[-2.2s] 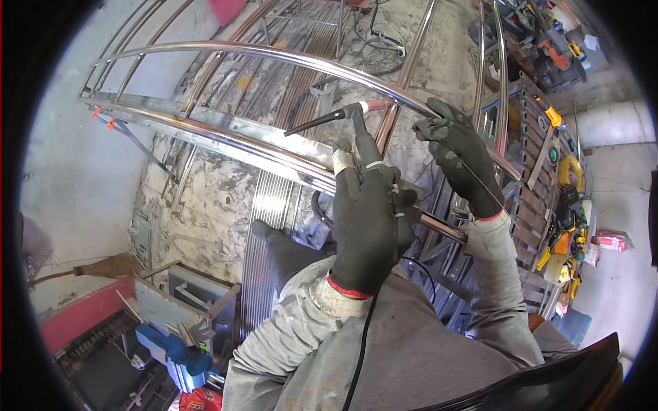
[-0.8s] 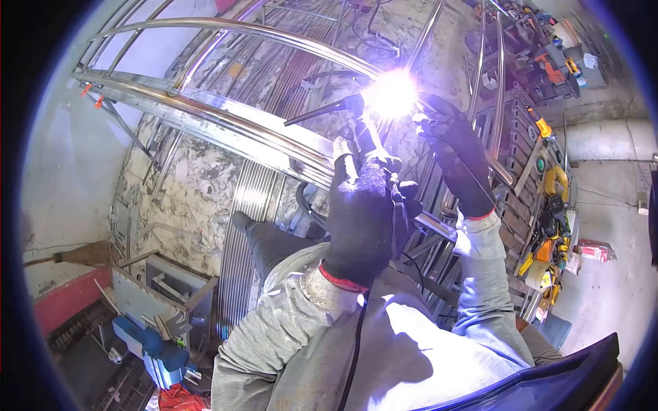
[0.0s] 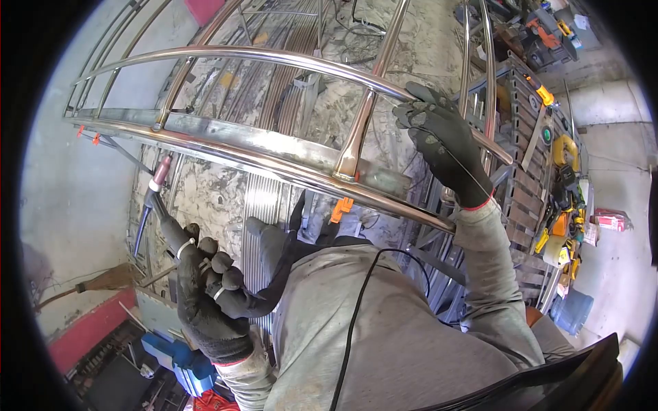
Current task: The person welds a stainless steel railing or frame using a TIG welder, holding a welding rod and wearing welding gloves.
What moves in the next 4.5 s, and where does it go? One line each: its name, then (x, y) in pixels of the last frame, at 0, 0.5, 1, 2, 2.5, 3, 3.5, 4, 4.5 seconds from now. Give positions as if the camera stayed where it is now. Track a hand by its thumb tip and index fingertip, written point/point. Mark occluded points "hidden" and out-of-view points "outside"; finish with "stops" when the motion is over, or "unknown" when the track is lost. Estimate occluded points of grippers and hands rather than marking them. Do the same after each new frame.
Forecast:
TIG welding torch: (173, 231) (192, 227) (220, 156) (114, 98) (161, 136) (182, 206) (316, 177) (360, 164) (373, 161)
thin metal filler rod: (448, 152) (483, 146) hidden hidden hidden hidden (454, 141) (452, 137) (456, 143)
left hand: (173, 260)/(198, 232) (215, 257)/(234, 249) (210, 197)/(245, 164) (119, 129)/(141, 114) (171, 168)/(189, 165) (192, 247)/(189, 205) (327, 222)/(326, 210) (393, 194)/(364, 177) (420, 186)/(404, 175)
right hand: (414, 129)/(404, 119) (419, 131)/(412, 118) (401, 105)/(400, 97) (396, 183)/(388, 177) (405, 108)/(398, 103) (420, 112)/(409, 94) (422, 143)/(405, 120) (426, 127)/(410, 115) (423, 127)/(407, 116)

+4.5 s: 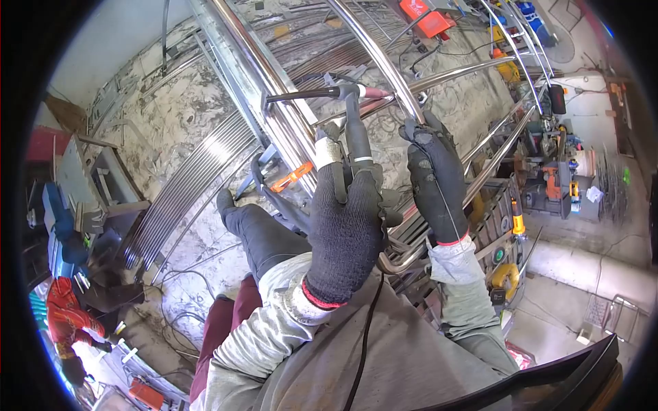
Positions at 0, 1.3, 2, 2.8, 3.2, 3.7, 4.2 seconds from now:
left hand: (383, 185)/(372, 171) (382, 186)/(373, 175) (384, 178)/(376, 168) (379, 185)/(377, 175) (376, 183)/(372, 168) (366, 186)/(360, 175) (374, 163)/(368, 155)

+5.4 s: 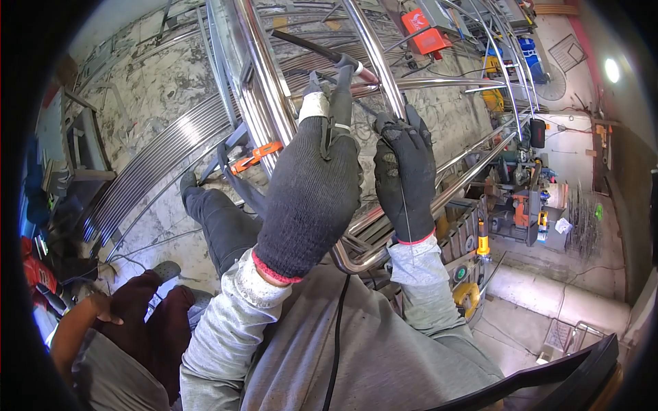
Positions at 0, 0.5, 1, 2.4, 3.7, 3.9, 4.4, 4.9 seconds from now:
TIG welding torch: (341, 105) (338, 111) (338, 114) (334, 117) (335, 105) stops
thin metal filler rod: (400, 173) (401, 181) (400, 188) (398, 181) (398, 174) stops
left hand: (349, 161)/(344, 153) (340, 141)/(336, 127) (343, 146)/(340, 128) (339, 159)/(336, 130) (345, 158)/(339, 150) (343, 157)/(339, 146) (342, 169)/(340, 151) (347, 152)/(346, 144)

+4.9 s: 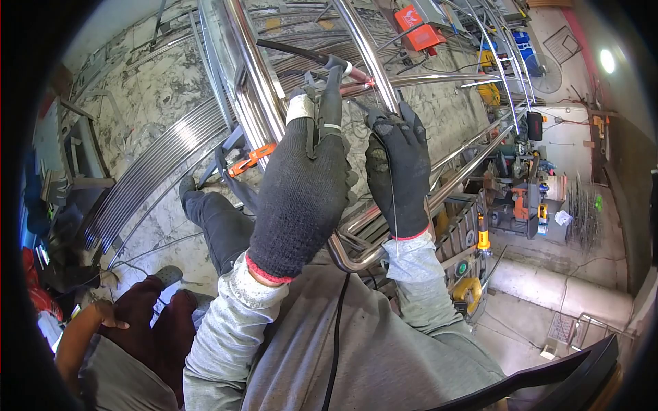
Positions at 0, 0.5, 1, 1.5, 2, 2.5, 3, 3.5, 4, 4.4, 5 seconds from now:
TIG welding torch: (331, 105) (331, 105) (329, 108) (329, 109) (332, 105) (333, 106) (332, 111) (334, 108) (313, 106) (320, 107) (344, 109)
thin metal filler rod: (391, 171) (389, 171) (389, 179) (392, 186) (397, 172) (397, 173) (398, 179) (399, 175) (472, 184) (468, 165) (462, 218)
left hand: (343, 151)/(341, 144) (339, 157)/(341, 142) (333, 162)/(330, 122) (334, 161)/(332, 138) (342, 150)/(332, 145) (337, 144)/(332, 145) (336, 165)/(332, 146) (339, 151)/(321, 128) (330, 164)/(325, 156) (336, 182)/(334, 162) (347, 160)/(313, 105)
right hand: (377, 141)/(370, 114) (377, 142)/(371, 113) (377, 142)/(378, 141) (378, 141)/(380, 130) (380, 139)/(374, 116) (384, 141)/(376, 116) (379, 146)/(386, 118) (387, 139)/(380, 116) (437, 128)/(427, 112) (415, 116)/(395, 120) (457, 115)/(434, 109)

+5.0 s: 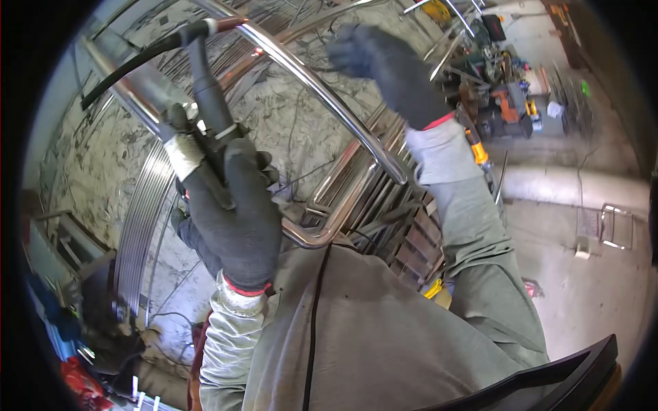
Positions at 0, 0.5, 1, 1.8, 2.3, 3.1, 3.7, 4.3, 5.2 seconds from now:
TIG welding torch: (211, 101) (216, 98) (232, 90) (241, 94) (250, 143) (335, 227) (344, 221) (346, 219) (341, 215)
thin metal filler rod: (425, 144) (437, 183) (411, 127) (420, 184) (422, 216) (430, 240) (424, 235) (421, 229) (414, 216)
left hand: (234, 148)/(186, 114) (242, 138)/(196, 114) (264, 133)/(195, 107) (261, 130)/(229, 121) (266, 186)/(207, 150) (341, 266)/(305, 224) (352, 253)/(333, 231) (356, 252)/(345, 238) (349, 251)/(321, 222)
right hand: (366, 34)/(342, 40) (419, 136)/(392, 110) (433, 139)/(419, 112) (435, 209)/(430, 195) (424, 218)/(427, 194) (418, 220)/(410, 202) (413, 212)/(405, 188) (408, 210)/(403, 191) (397, 202)/(397, 183)

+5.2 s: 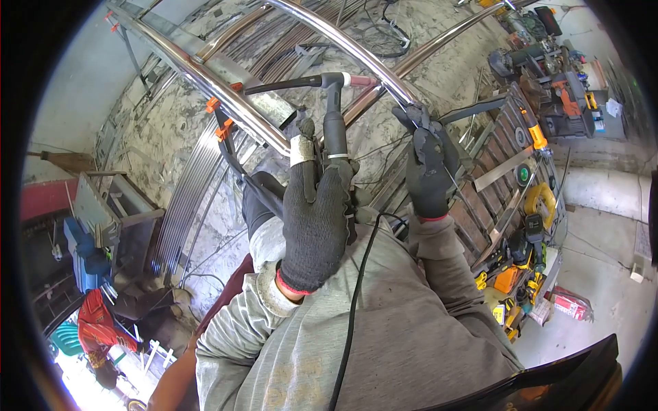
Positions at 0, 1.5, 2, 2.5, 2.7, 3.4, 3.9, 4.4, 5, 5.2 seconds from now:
thin metal filler rod: (438, 156) (442, 156) (441, 159) (441, 159) (441, 159) (447, 167) (442, 163) (439, 160) (443, 165) (443, 164)
left hand: (337, 168)/(319, 144) (344, 165)/(334, 147) (349, 182)/(352, 173) (343, 170)/(314, 138) (346, 171)/(319, 135) (345, 172)/(339, 158) (341, 170)/(335, 160) (339, 167)/(341, 162) (343, 176)/(325, 145) (341, 175)/(330, 150)
right hand: (416, 138)/(414, 116) (420, 133)/(418, 109) (415, 134)/(416, 113) (424, 135)/(418, 116) (429, 133)/(418, 112) (418, 146)/(419, 132) (416, 136)/(413, 115) (417, 127)/(410, 107) (417, 142)/(410, 123) (418, 143)/(420, 118)

